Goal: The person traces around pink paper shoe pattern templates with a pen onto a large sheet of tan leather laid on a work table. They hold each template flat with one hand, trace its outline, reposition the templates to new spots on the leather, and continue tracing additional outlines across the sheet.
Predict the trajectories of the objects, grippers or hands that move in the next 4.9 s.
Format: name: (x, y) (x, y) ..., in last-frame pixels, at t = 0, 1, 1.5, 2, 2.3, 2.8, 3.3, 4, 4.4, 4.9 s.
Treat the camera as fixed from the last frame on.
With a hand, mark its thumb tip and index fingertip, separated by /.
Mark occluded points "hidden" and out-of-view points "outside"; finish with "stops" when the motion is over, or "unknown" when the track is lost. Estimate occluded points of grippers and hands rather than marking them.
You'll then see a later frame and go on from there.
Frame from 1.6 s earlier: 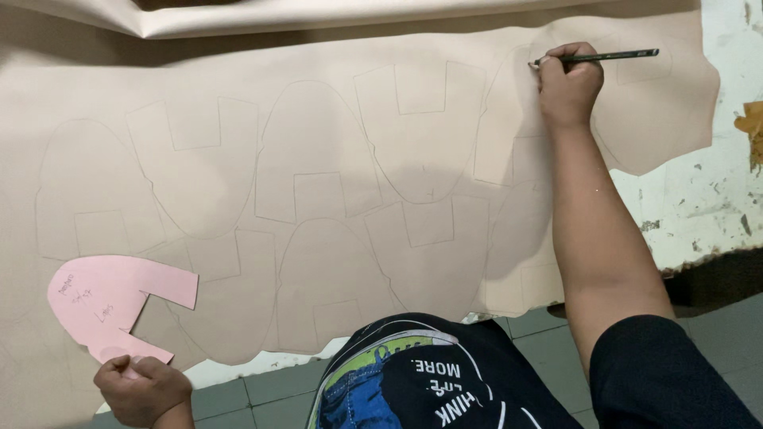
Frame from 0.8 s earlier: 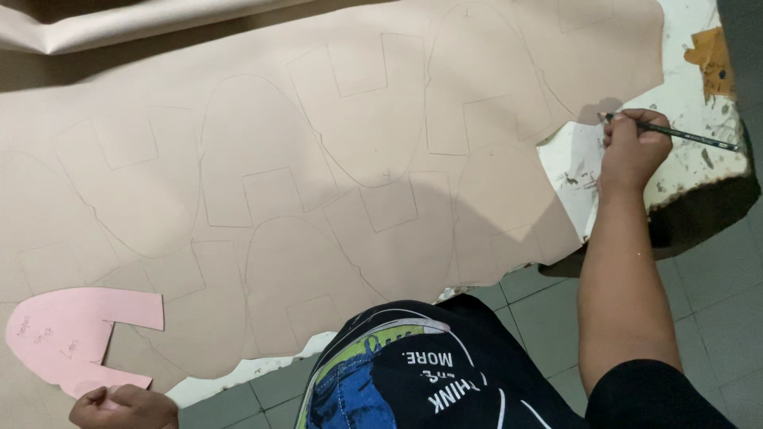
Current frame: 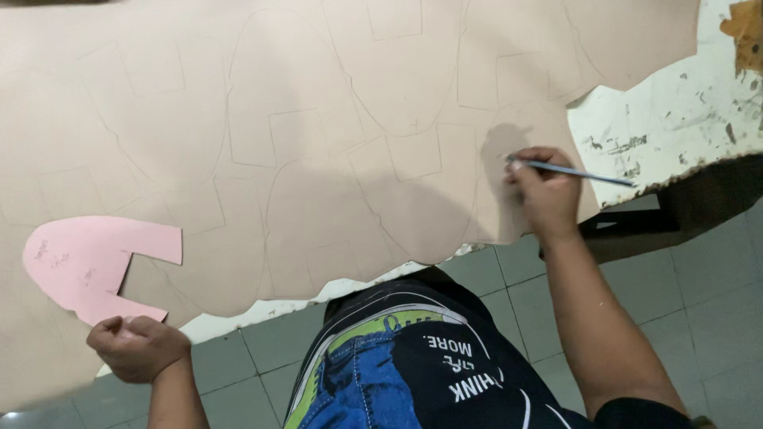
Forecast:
pink paper shoe template: (93, 265) (97, 256) (100, 255) (108, 255) (109, 250) outside outside outside outside outside
dark green pencil: (570, 172) (509, 269) (364, 168) (364, 159) (372, 210) (322, 311) (321, 307) (142, 215) (150, 213) (119, 279)
left hand: (127, 319)/(109, 317) (138, 311)/(121, 310) (139, 311)/(125, 305) (145, 311)/(132, 308) (135, 316)/(131, 305) outside outside outside outside (33, 390)/(49, 400)
right hand: (520, 168)/(525, 159) (462, 250)/(467, 248) (327, 171)/(330, 164) (328, 160)/(331, 157) (330, 209)/(330, 201) (287, 295)/(291, 289) (290, 291)/(293, 287) (102, 209)/(107, 202) (116, 215)/(116, 210) (93, 289)/(97, 284)

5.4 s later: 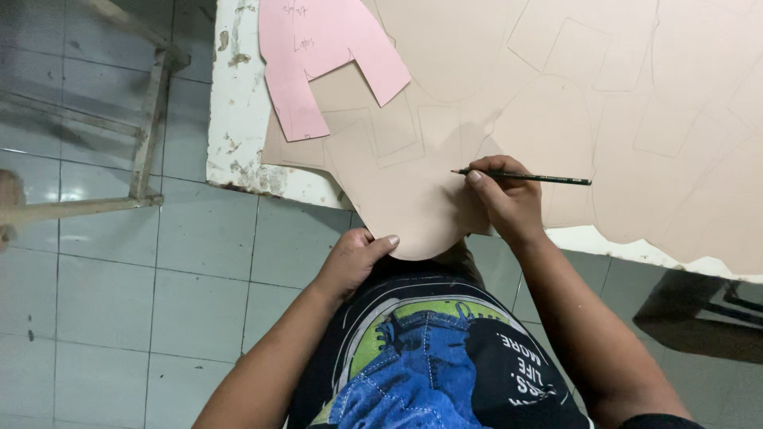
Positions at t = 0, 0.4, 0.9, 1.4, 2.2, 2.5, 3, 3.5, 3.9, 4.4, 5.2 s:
pink paper shoe template: (320, 43) (320, 43) (320, 43) (320, 43) (318, 43) (316, 37) (308, 36) (317, 80) stops
dark green pencil: (521, 176) (519, 178) (570, 168) (664, 237) (647, 244) (646, 242) (644, 237) (641, 243) (640, 244) (638, 244) (648, 244)
large tan leather sheet: (584, 83) (588, 74) (603, 58) (702, 78) stops
left hand: (395, 240)/(406, 243) (395, 242)/(407, 240) (395, 244)/(399, 236) (349, 195)/(315, 184) (314, 127)/(265, 111) (347, 114)/(277, 84) (326, 103)/(267, 88) (328, 135)/(301, 129) (325, 134)/(310, 126) (321, 136)/(308, 126) (313, 135)/(314, 131)
right hand: (474, 176)/(474, 170) (473, 180)/(471, 175) (529, 175)/(523, 168) (641, 221)/(675, 195) (631, 227)/(659, 205) (627, 223)/(654, 200) (626, 218)/(651, 196) (624, 226)/(651, 206) (623, 228)/(653, 207) (621, 229)/(650, 207) (643, 225)/(672, 205)

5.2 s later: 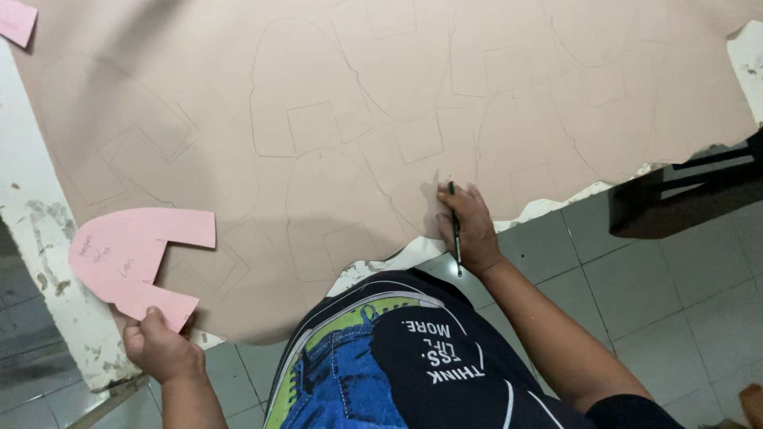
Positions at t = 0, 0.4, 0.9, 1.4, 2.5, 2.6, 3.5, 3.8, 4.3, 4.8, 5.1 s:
pink paper shoe template: (132, 256) (134, 256) (132, 258) (134, 257) (136, 259) (135, 259) (131, 253) (127, 254) (178, 260) (328, 253) (363, 286)
dark green pencil: (455, 228) (579, 151) (588, 152) (587, 150) (586, 151) (586, 150) (497, 132) (437, 136) (448, 142) (478, 172) (440, 231)
left hand: (147, 306)/(150, 300) (148, 303)/(150, 299) (147, 309)/(151, 307) (147, 306)/(152, 305) (149, 301)/(150, 300) (148, 300)/(149, 298) (140, 298)/(135, 292) (138, 298)/(131, 292) (206, 310)/(200, 303) (322, 314)/(318, 303) (364, 343)/(356, 332)
right hand: (447, 213)/(448, 191) (558, 139)/(587, 113) (572, 135)/(600, 112) (571, 135)/(599, 113) (569, 135)/(597, 112) (569, 135)/(598, 112) (481, 127)/(488, 100) (414, 132)/(416, 102) (429, 141)/(428, 111) (463, 176)/(457, 152) (425, 230)/(411, 211)

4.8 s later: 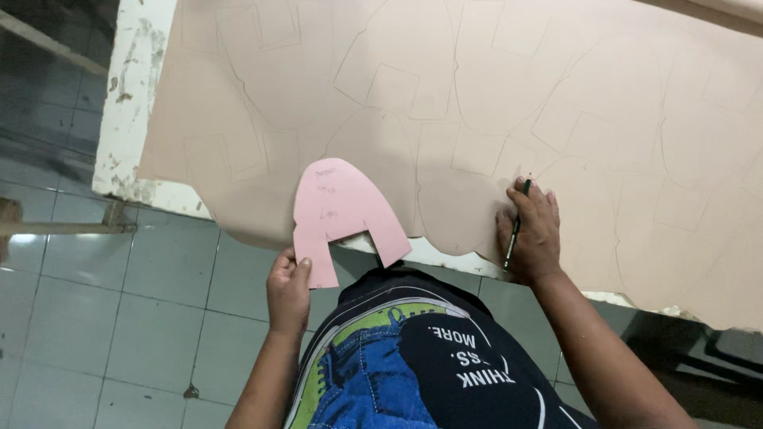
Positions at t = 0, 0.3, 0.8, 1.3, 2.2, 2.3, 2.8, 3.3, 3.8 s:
pink paper shoe template: (342, 210) (353, 257) (361, 268) (391, 199) (390, 199) (389, 198) (392, 198) (402, 194) (410, 192)
dark green pencil: (517, 222) (450, 251) (571, 253) (633, 274) outside outside outside outside (724, 167)
large tan leather sheet: (489, 119) (489, 119) (489, 119) (489, 119) (545, 153) (550, 154) (549, 156) (543, 146) (512, 133)
left hand: (305, 257)/(307, 247) (323, 306)/(322, 293) (339, 329)/(337, 313) (372, 250)/(366, 237) (374, 241)/(370, 235) (370, 239)/(367, 232) (371, 239)/(367, 233) (380, 236)/(377, 232) (383, 237)/(381, 227)
right hand: (501, 217)/(509, 191) (437, 242)/(436, 218) (549, 246)/(568, 220) (619, 263)/(640, 242) outside outside outside outside (702, 150)/(730, 126)

